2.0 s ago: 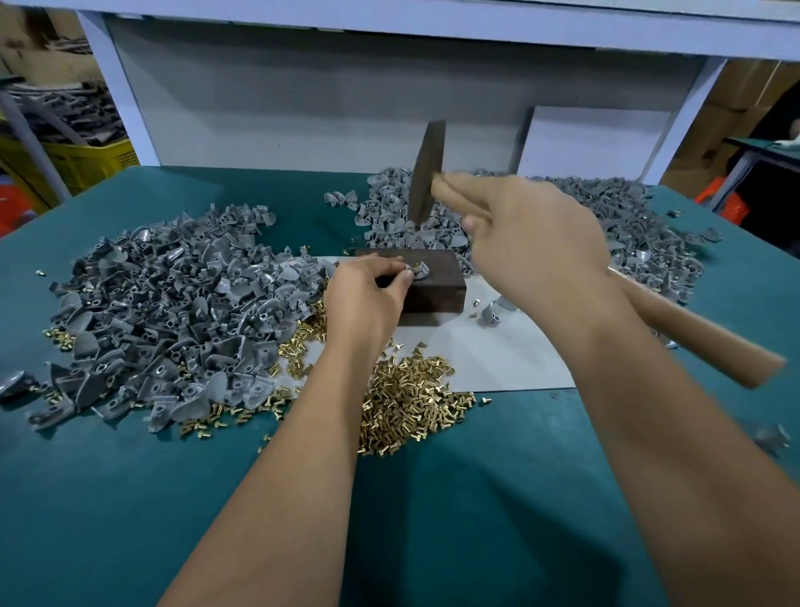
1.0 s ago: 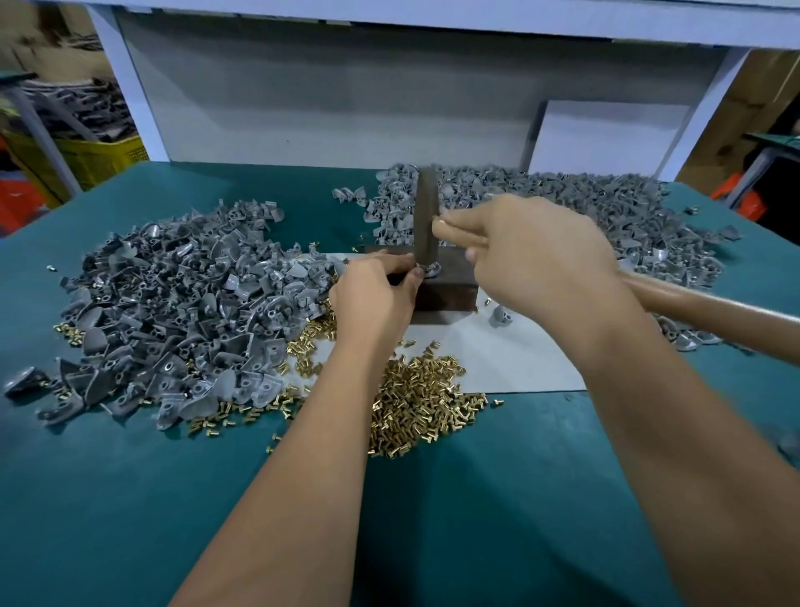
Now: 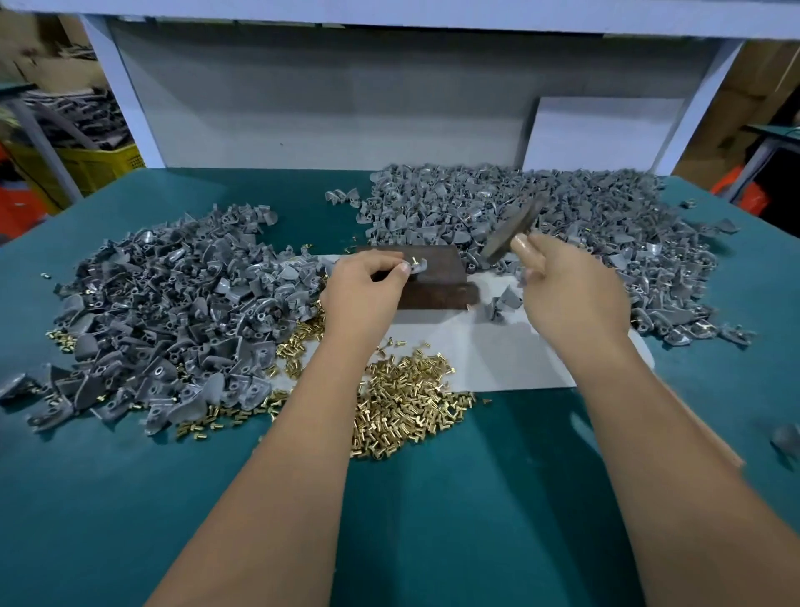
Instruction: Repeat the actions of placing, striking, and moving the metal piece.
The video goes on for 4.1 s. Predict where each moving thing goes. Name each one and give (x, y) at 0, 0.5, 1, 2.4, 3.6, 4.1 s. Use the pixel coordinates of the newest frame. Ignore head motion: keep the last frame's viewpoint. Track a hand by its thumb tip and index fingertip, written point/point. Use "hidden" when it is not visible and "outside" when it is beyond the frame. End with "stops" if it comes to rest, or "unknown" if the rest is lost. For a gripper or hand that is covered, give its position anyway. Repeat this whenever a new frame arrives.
hammer with wooden handle: (532, 258) (559, 307) stops
left hand: (403, 259)/(410, 259) (409, 265)/(415, 263) (410, 261)/(417, 260) (410, 280)/(418, 267) (416, 266)/(422, 247) (412, 260)/(421, 259)
right hand: (540, 271)/(524, 254) (418, 255)/(410, 260) (423, 261)/(417, 266) (420, 281)/(419, 281) (418, 281)/(416, 276) (433, 276)/(432, 268)

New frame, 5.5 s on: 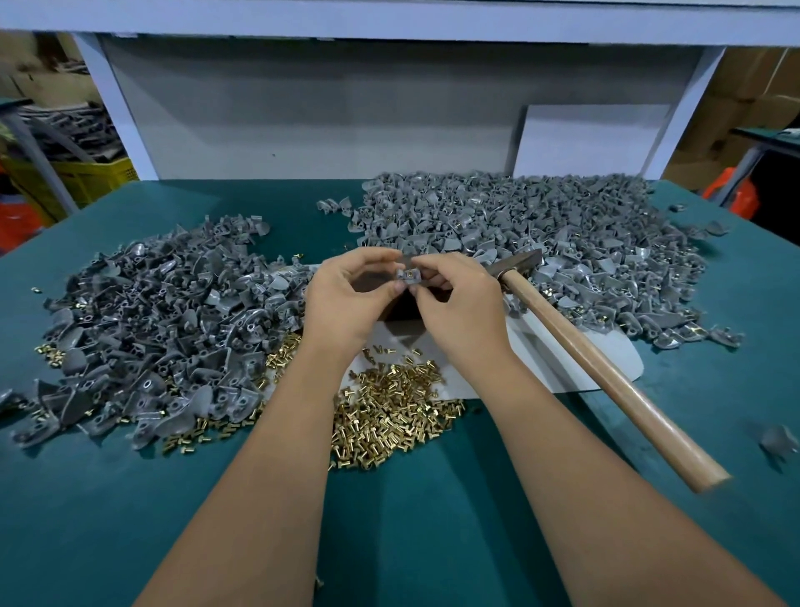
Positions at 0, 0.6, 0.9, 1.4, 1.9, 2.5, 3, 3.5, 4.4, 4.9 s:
hammer with wooden handle: (548, 313) (548, 313) (548, 313) (519, 253) (455, 232) (440, 220) (455, 199) (472, 226) (474, 239) (472, 237)
left hand: (405, 289)/(403, 255) (400, 274)/(398, 268) (399, 270)/(398, 268) (397, 275)/(399, 274) (396, 275)/(399, 271) (396, 275)/(399, 273) (397, 275)/(400, 274) (403, 273)/(397, 283) (422, 301)/(412, 261) (403, 278)/(398, 259)
right hand: (414, 283)/(409, 258) (408, 277)/(399, 276) (490, 249)/(490, 241) (521, 266)/(535, 272) (428, 218)/(420, 212) (415, 204)/(413, 197) (448, 194)/(431, 171) (472, 227)/(478, 201) (477, 246)/(472, 248) (474, 244)/(465, 202)

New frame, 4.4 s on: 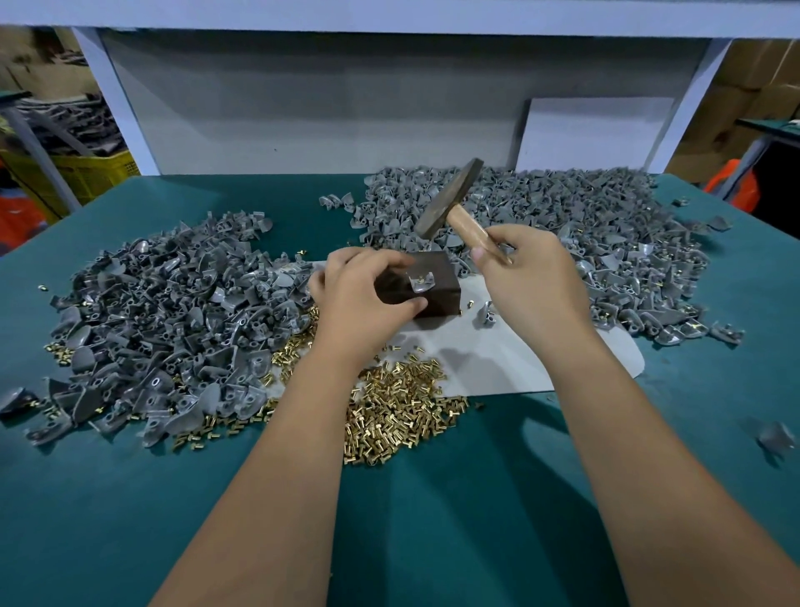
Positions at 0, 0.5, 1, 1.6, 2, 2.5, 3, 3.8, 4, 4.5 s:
hammer with wooden handle: (479, 239) (477, 237) (458, 246) (454, 249) (465, 235) (491, 233) (508, 269) (528, 314) stops
small grey metal bracket: (422, 282) (410, 272) (412, 277) (412, 276) (413, 277) (413, 277) (398, 280) stops
small brass rivet: hidden hidden hidden hidden hidden hidden hidden hidden (387, 339) (413, 273)
left hand: (426, 299)/(416, 259) (407, 276)/(402, 257) (408, 273)/(406, 266) (412, 266)/(404, 267) (413, 269)/(403, 274) (407, 280)/(406, 267) (382, 274)/(391, 279) (383, 272)/(388, 258) (383, 273)/(388, 259) (388, 271)/(391, 266)
right hand: (481, 245)/(476, 247) (479, 243)/(470, 201) (461, 253)/(447, 214) (460, 255)/(437, 225) (470, 241)/(453, 208) (497, 234)/(487, 202) (511, 269)/(518, 280) (391, 335)/(388, 335) (389, 335)/(381, 334) (420, 266)/(408, 267)

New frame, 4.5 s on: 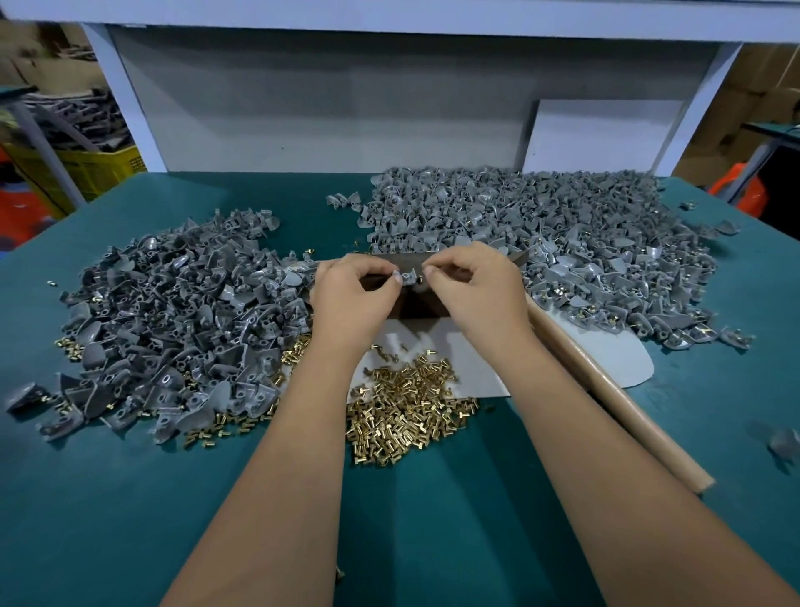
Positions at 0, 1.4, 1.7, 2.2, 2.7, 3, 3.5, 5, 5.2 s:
hammer with wooden handle: (541, 318) (541, 318) (541, 318) (541, 318) (541, 318) (541, 318) (512, 277) (443, 252) (454, 220)
small brass rivet: (422, 274) (409, 271) (403, 273) (402, 272) (410, 270) (410, 270) (413, 270) hidden hidden
right hand: (429, 267)/(418, 267) (415, 267)/(404, 267) (405, 267)/(402, 273) (410, 270)/(405, 277) (431, 259)/(415, 252) (487, 252)/(480, 244) (514, 288)/(537, 289) (454, 253)/(425, 217) (459, 233)/(439, 185)

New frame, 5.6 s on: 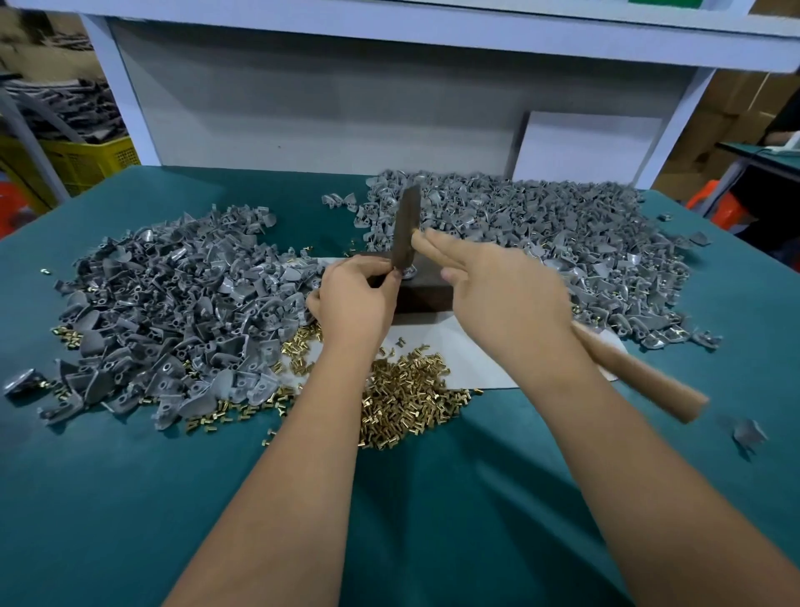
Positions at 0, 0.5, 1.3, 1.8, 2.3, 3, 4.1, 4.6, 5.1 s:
hammer with wooden handle: (445, 255) (450, 231) (506, 294) (519, 316) (519, 316) (504, 298) (453, 228) (454, 240) (516, 286)
right hand: (450, 256)/(426, 209) (457, 236)/(439, 190) (514, 294)/(517, 308) (404, 252)/(409, 268) (414, 261)/(415, 271) (502, 293)/(522, 293) (451, 238)/(425, 191) (459, 241)/(437, 198) (517, 283)/(520, 265)

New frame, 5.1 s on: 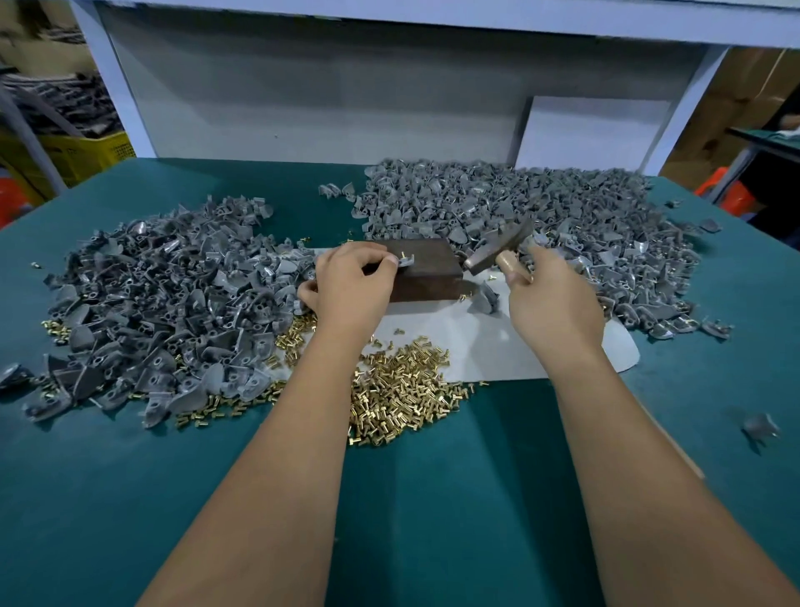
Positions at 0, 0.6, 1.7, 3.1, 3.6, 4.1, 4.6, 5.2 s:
hammer with wooden handle: (519, 275) (530, 311) (530, 311) (469, 208) (456, 214) (461, 228) (516, 285) (532, 317)
right hand: (520, 273)/(523, 254) (406, 235)/(405, 257) (412, 263)/(406, 258) (456, 208)/(443, 162) (457, 222)/(424, 177) (458, 228)/(436, 201) (517, 272)/(526, 285) (406, 255)/(412, 251)

